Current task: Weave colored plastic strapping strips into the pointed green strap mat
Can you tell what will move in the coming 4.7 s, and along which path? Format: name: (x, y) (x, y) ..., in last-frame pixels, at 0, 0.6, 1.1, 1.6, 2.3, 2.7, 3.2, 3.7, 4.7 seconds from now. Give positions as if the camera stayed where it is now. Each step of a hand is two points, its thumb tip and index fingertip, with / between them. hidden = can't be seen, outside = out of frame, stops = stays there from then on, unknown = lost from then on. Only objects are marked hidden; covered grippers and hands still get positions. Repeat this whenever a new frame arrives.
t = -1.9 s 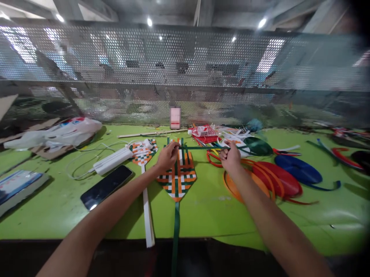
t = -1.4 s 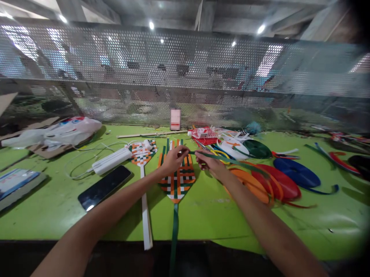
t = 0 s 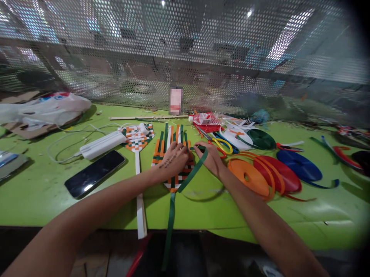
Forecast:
loose green strapping strip: (203, 158) (201, 158) (201, 159) (201, 158) (205, 169) (201, 166) (207, 169) (204, 165) (198, 161)
right hand: (194, 146)/(192, 150) (194, 149)/(192, 152) (194, 150)/(192, 152) (195, 150)/(192, 152) (193, 148)/(189, 142) (194, 148)/(190, 143) (191, 149)/(188, 149) (191, 150)/(188, 152) (193, 148)/(191, 148)

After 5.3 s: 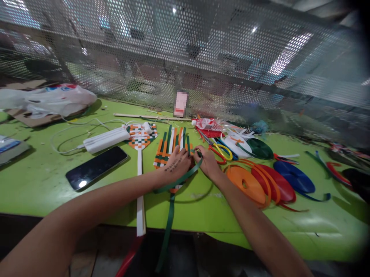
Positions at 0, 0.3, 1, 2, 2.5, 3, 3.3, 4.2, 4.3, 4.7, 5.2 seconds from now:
loose green strapping strip: (198, 164) (197, 162) (195, 157) (205, 164) (203, 165) (221, 161) (233, 158) (233, 160) (233, 161) (232, 162) (226, 163)

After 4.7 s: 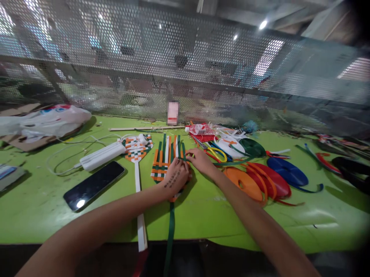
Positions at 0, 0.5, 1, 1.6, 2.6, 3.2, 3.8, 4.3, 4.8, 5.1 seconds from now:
loose green strapping strip: (227, 164) (221, 166) (222, 171) (223, 174) (223, 172) (227, 176) (228, 177) (228, 176) (227, 179) (230, 180)
left hand: (185, 169)/(185, 166) (186, 172)/(184, 169) (183, 172)/(184, 171) stops

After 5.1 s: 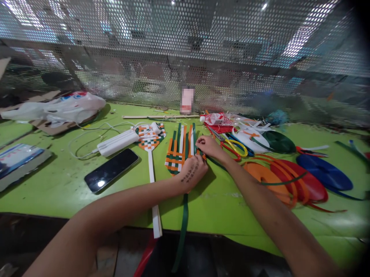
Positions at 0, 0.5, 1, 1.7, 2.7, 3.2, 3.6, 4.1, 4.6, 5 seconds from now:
loose green strapping strip: (250, 177) (244, 173) (245, 174) (246, 176) (245, 176) (245, 175) (246, 176) (245, 170) (235, 169) (237, 164)
left hand: (198, 165)/(199, 165) (197, 165)/(198, 165) (205, 164)/(195, 158) (206, 164)/(195, 158) (205, 164)/(195, 159) (206, 165)/(196, 161) (205, 164)/(196, 162) (206, 165)/(196, 161) (201, 163)/(198, 164) (199, 162)/(197, 164)
right hand: (197, 145)/(197, 145) (195, 144)/(196, 142) (195, 144)/(197, 140) (195, 144)/(198, 136) (196, 143)/(196, 144) (197, 143)/(197, 143) (197, 144)/(195, 142) (195, 145)/(193, 139) (215, 160)/(215, 155) (215, 157)/(214, 156)

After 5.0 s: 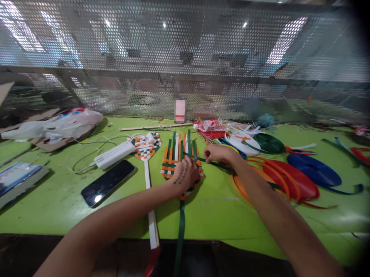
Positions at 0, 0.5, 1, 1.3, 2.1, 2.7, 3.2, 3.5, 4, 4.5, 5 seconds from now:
loose green strapping strip: (231, 168) (228, 152) (226, 150) (230, 149) (222, 153) (223, 155) (223, 156) (223, 155) (225, 151) (224, 155) (224, 156)
left hand: (194, 168)/(193, 170) (197, 169)/(194, 172) (196, 169)/(194, 166) (197, 168)/(192, 167) (185, 162)/(181, 161) (184, 163)/(182, 162) (185, 163)/(184, 160) stops
right hand: (210, 162)/(208, 161) (208, 152)/(204, 153) (190, 153)/(188, 152) (193, 146)/(189, 148) (185, 154)/(184, 155) (186, 154)/(188, 155) stops

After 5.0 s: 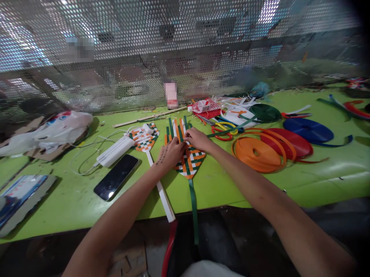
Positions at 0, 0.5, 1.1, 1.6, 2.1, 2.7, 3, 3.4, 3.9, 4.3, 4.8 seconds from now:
right hand: (185, 138)/(186, 138) (186, 137)/(187, 139) (187, 136)/(188, 138) (187, 137)/(189, 138) (188, 137)/(188, 138) (187, 136)/(186, 137) (186, 138)/(185, 136) (185, 137)/(186, 137) (186, 137)/(186, 139) (193, 141)/(184, 140) (193, 140)/(184, 138)

